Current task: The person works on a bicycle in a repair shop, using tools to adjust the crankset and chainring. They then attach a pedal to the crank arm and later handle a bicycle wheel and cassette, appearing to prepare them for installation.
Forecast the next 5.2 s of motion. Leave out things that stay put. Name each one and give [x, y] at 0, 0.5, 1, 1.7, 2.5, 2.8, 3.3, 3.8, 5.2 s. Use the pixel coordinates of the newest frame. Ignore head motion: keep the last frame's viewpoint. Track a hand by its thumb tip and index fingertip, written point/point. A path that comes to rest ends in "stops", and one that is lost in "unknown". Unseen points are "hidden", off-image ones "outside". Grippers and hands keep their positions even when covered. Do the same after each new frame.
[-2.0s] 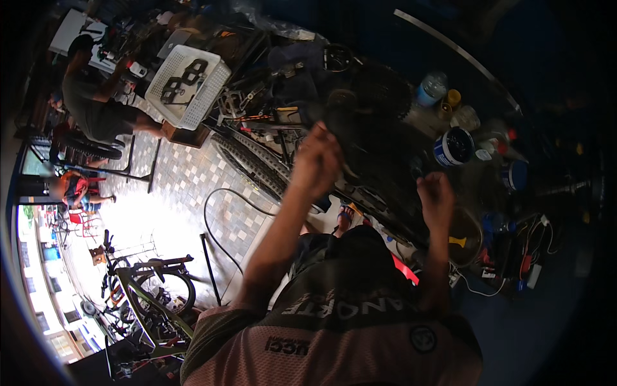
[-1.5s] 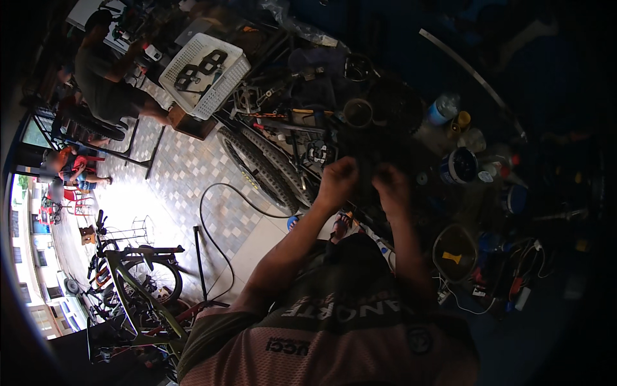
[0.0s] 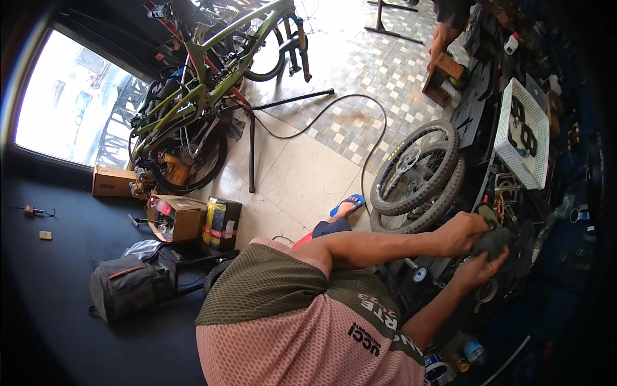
dark olive cleaning rag: [492, 239] [483, 230] [477, 251] [490, 269] [467, 286] [459, 289] [460, 291] [511, 255] [506, 239]
left hand: [478, 239]/[475, 236] [473, 215]/[477, 220] [476, 231]/[479, 235] [501, 257]/[497, 259] [469, 282]/[473, 279] [449, 294]/[450, 291] [454, 288]/[452, 288] [527, 229]/[528, 225] [318, 143]/[317, 138]
right hand: [489, 247]/[502, 237] [479, 251]/[488, 240] [476, 250]/[489, 244] [495, 286]/[499, 279] [466, 294]/[458, 293] [443, 301]/[443, 299] [448, 304]/[445, 302] [416, 298]/[415, 301] [341, 228]/[353, 212]

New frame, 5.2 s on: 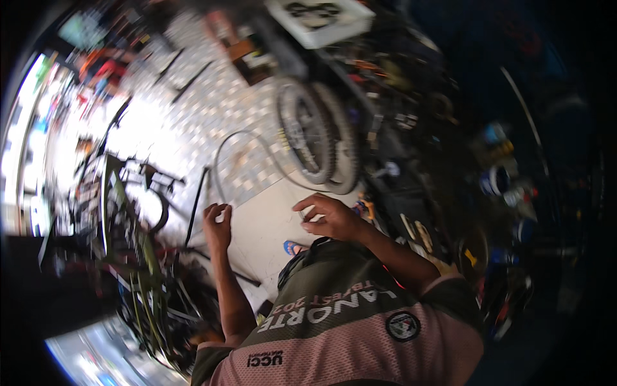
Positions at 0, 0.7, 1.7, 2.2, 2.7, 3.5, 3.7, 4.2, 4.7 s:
left hand: [229, 208]/[226, 206] [188, 347]/[186, 346] [160, 335]/[163, 337] [161, 336]/[165, 339] [161, 336]/[165, 339] [163, 336]/[167, 339] [162, 336]/[166, 339] [152, 330]/[148, 330] [171, 274]/[165, 268]
right hand: [306, 228]/[297, 211] [181, 278]/[181, 273] [178, 272]/[180, 271] [174, 274]/[179, 272] [177, 273]/[179, 273] [176, 265]/[182, 267] [179, 254]/[186, 255] [279, 248]/[287, 242] [372, 213]/[380, 210]

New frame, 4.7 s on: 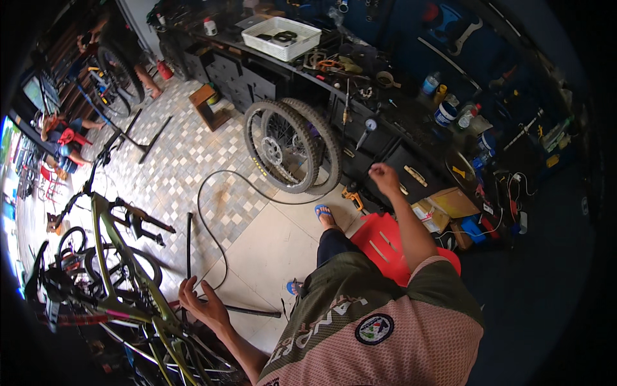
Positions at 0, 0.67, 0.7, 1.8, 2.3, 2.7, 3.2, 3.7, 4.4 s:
crank arm with orange chainring: hidden hidden hidden [369, 87] [384, 22] [334, 50] [327, 55] [339, 65] [311, 63]
black crank arm with spindle: hidden hidden hidden hidden [402, 58] [375, 77] [375, 87] [373, 92] hidden
left hand: [205, 283]/[196, 278] [328, 123]/[322, 111] [330, 121]/[324, 108] [357, 102]/[355, 96] [365, 96]/[363, 91] [369, 74]/[365, 73] [350, 85]/[349, 83] [356, 96]/[352, 94] [327, 94]/[316, 90]
right hand: [372, 171]/[376, 167] [398, 116]/[404, 115] [398, 116]/[404, 116] [364, 87]/[365, 85] [398, 51]/[405, 50] [364, 87]/[370, 73] [373, 88]/[370, 75] [382, 85]/[383, 75] [354, 71]/[358, 73]

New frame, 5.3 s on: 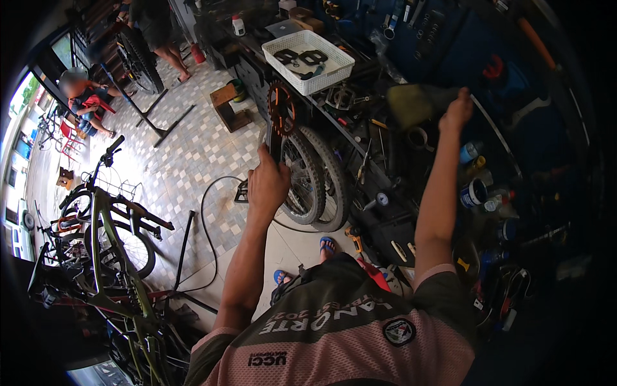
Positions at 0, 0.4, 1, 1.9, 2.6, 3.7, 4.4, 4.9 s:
dark olive cleaning rag: [416, 104] [391, 138] [296, 168] [261, 150] [221, 227] [247, 214] [239, 182] [253, 193]
crank arm with orange chainring: [280, 113] [285, 107] [282, 142] [291, 177] [250, 165] [234, 168] [232, 174] [243, 178]
left hand: [284, 165]/[267, 147] [282, 161]/[266, 142] [277, 186]/[265, 167] [283, 208]/[276, 202] [282, 208]/[282, 199] [248, 212]/[242, 201] [240, 220]/[224, 208] [239, 225]/[225, 212]
right hand: [466, 88]/[460, 89] [380, 96]/[379, 99] [282, 146]/[289, 144] [257, 101]/[265, 101] [251, 194]/[261, 191] [289, 225]/[287, 224] [269, 192]/[246, 171] [246, 183]/[247, 182]

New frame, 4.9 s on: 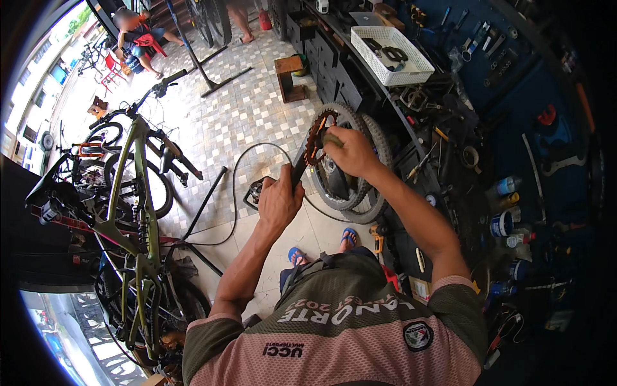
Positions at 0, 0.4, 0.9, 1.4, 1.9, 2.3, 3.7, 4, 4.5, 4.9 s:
dark olive cleaning rag: [334, 154] [337, 186] [347, 131] [342, 169] [359, 175] [360, 154] [448, 135] stops
crank arm with orange chainring: [317, 140] [309, 143] [323, 139] [323, 139] [298, 138] [301, 145] [415, 177] [433, 174] [443, 176] [434, 171]
left hand: [299, 185]/[289, 168] [308, 188]/[297, 178] [319, 193]/[313, 182] [301, 186]/[293, 169] [304, 188]/[299, 176] [305, 198]/[301, 174] [406, 209]/[401, 205] [424, 202]/[419, 196] [434, 203]/[427, 195] [422, 200]/[415, 192]
right hand: [325, 144]/[325, 143] [352, 136]/[342, 148] [351, 136]/[351, 117] [332, 138]/[334, 141] [360, 138]/[353, 140] [357, 128]/[356, 121] [490, 175]/[501, 171] [491, 228]/[503, 224] [487, 228]/[497, 224] [497, 212]/[512, 204]

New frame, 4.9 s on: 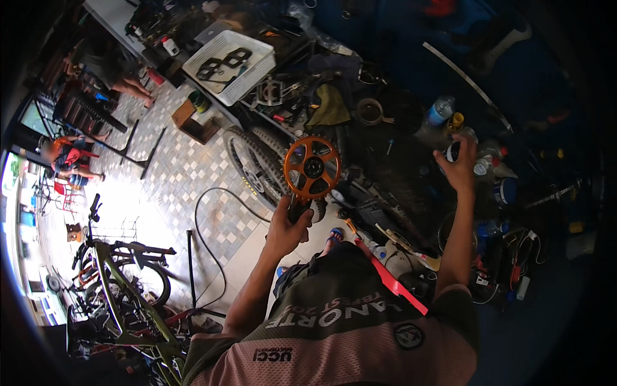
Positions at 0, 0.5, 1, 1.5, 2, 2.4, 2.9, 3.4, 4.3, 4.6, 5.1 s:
crank arm with orange chainring: [311, 170] [251, 208] [208, 246] [205, 243] [206, 232] [200, 233] [198, 236] [203, 228] [221, 212] [222, 195] [264, 193]
left hand: [310, 212]/[301, 206] [261, 249]/[252, 244] [224, 281]/[217, 279] [220, 278]/[212, 276] [221, 271]/[213, 270] [217, 270]/[212, 268] [214, 275]/[213, 270] [216, 266]/[208, 263] [232, 253]/[226, 248] [238, 232]/[232, 230] [274, 229]/[269, 224]
right hand: [435, 155]/[451, 136] [268, 252]/[250, 217] [218, 283]/[199, 250] [211, 279]/[193, 248] [216, 254]/[201, 235] [208, 245]/[195, 236] [205, 237]/[194, 233] [212, 248]/[200, 230] [253, 236]/[231, 226] [319, 219]/[309, 197] [418, 169]/[423, 149]

